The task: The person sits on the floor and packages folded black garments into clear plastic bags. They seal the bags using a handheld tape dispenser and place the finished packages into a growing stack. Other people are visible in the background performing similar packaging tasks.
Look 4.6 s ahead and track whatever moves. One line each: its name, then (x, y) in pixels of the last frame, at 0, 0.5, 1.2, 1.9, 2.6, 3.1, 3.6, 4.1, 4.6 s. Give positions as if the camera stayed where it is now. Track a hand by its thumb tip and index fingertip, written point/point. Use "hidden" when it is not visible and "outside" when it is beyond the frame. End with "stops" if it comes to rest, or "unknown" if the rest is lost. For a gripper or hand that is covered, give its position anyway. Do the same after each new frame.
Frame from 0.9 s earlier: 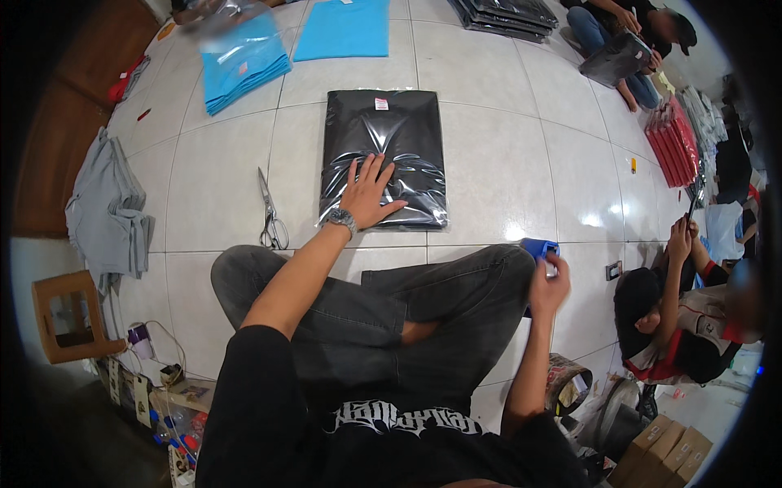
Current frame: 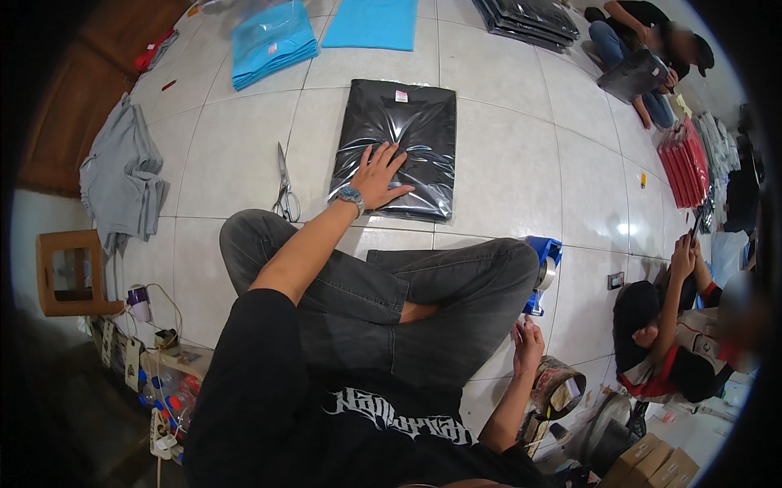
right hand: (530, 322)/(526, 324) (525, 301)/(527, 304) (450, 195)/(454, 193) (444, 196)/(441, 170) (462, 182)/(460, 181) (554, 264)/(566, 260) (546, 298)/(543, 301) (539, 323)/(536, 323) (539, 290)/(540, 295)

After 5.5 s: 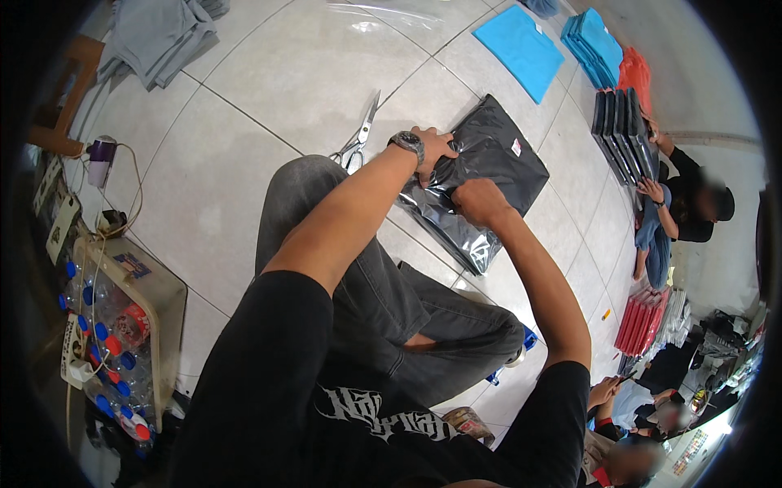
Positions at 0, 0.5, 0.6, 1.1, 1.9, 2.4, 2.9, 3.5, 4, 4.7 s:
black garments in clear plastic bag: (481, 174) (481, 173) (481, 176) (474, 178) (472, 173) (482, 176) (492, 177) (495, 181) (500, 179) (505, 181)
left hand: (419, 186)/(455, 156) (417, 185)/(453, 154) (417, 185)/(454, 154) (411, 172)/(421, 139) (405, 157)/(388, 158) (418, 153)/(402, 162) (428, 166)/(417, 169) (425, 174)/(422, 186) (435, 175)/(420, 186) (436, 178)/(423, 181)
right hand: (465, 203)/(465, 205) (477, 197)/(477, 186) (478, 203)/(479, 188) (508, 302)/(527, 291) (492, 378)/(490, 375) (470, 376)/(469, 379) (488, 256)/(492, 257) (448, 168)/(455, 162) (444, 174)/(447, 165) (443, 188)/(449, 166)

